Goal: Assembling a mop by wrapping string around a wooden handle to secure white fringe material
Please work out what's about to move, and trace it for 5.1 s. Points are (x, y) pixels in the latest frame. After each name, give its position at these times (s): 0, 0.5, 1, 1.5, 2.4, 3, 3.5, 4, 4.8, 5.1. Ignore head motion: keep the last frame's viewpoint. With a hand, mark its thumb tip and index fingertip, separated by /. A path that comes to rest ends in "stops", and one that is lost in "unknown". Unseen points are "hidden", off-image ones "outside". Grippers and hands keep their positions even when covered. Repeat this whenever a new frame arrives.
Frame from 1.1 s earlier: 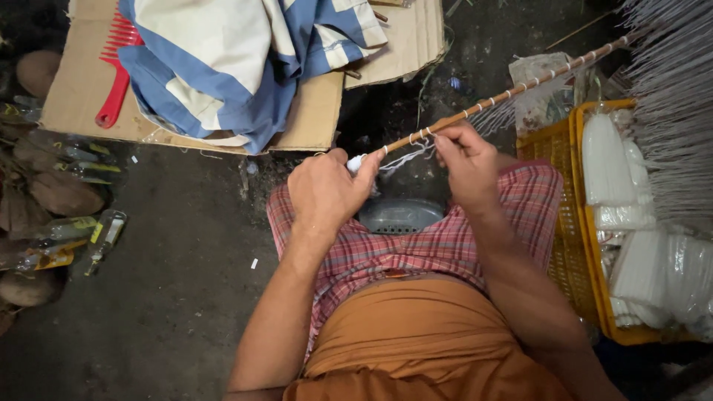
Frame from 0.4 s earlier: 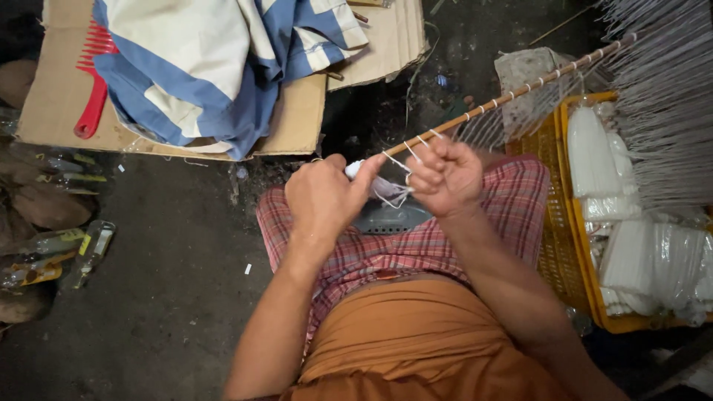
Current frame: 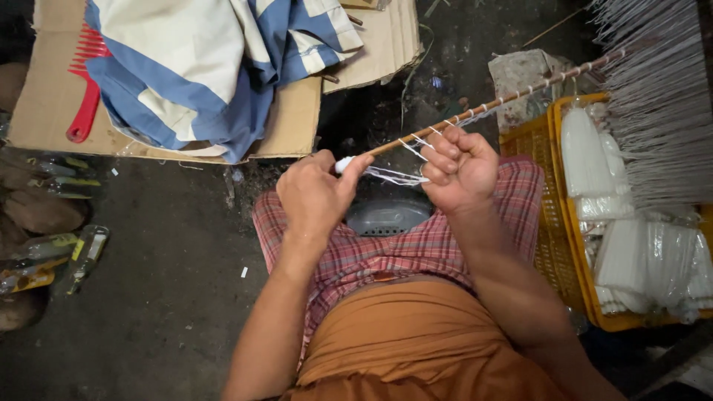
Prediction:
wooden stick with white string fringe: (479, 110) (478, 79) (482, 51) (487, 78) (478, 84) (475, 83) (478, 84) (479, 83) (468, 86) (474, 86)
bunch of white string loops: (352, 167) (340, 159) (336, 138) (362, 162) (374, 160) (375, 162) (381, 168) (372, 166) (375, 161) (381, 163)
left hand: (369, 161)/(333, 176) (355, 146)/(319, 168) (355, 125)/(315, 151) (360, 151)/(345, 137) (350, 168)/(365, 143) (356, 170)/(369, 149) (357, 174)/(374, 153) (350, 174)/(362, 154) (358, 170)/(373, 145) (360, 169)/(374, 147)
right hand: (462, 142)/(459, 144) (439, 159)/(435, 167) (415, 156)/(415, 165) (380, 160)/(376, 166) (389, 159)/(387, 155) (384, 165)/(385, 157) (413, 139)/(409, 145) (408, 157)/(403, 161) (388, 157)/(381, 145) (404, 149)/(399, 146)

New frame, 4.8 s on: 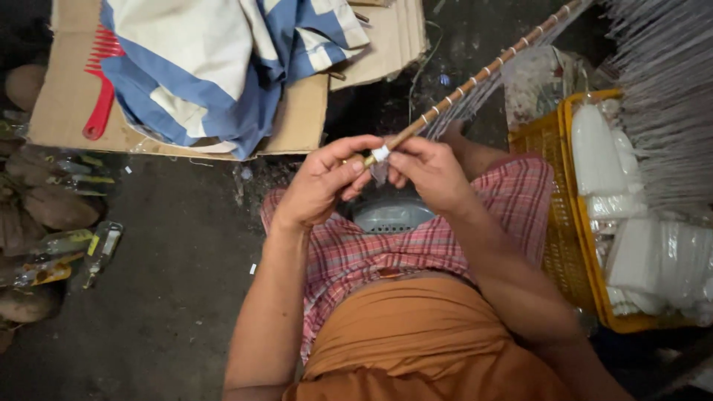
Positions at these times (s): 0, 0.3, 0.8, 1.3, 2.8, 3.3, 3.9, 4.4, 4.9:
wooden stick with white string fringe: (474, 81) (479, 81) (478, 80) (480, 82) (467, 82) (463, 77) (471, 52) (469, 62) (515, 45)
left hand: (362, 165)/(377, 141) (364, 165)/(379, 143) (365, 166)/(377, 146) (364, 171)/(378, 147) (368, 173)/(374, 158) (365, 170)/(375, 149) (358, 158)/(368, 136) (381, 156)/(385, 144) (383, 166)/(388, 156)
right hand: (393, 153)/(386, 141) (409, 145)/(404, 143) (413, 149)/(413, 144) (405, 155)/(402, 151) (421, 141)/(413, 141) (420, 141)/(413, 141) (420, 174)/(418, 170) (406, 136)/(402, 139) (400, 138)/(402, 149)

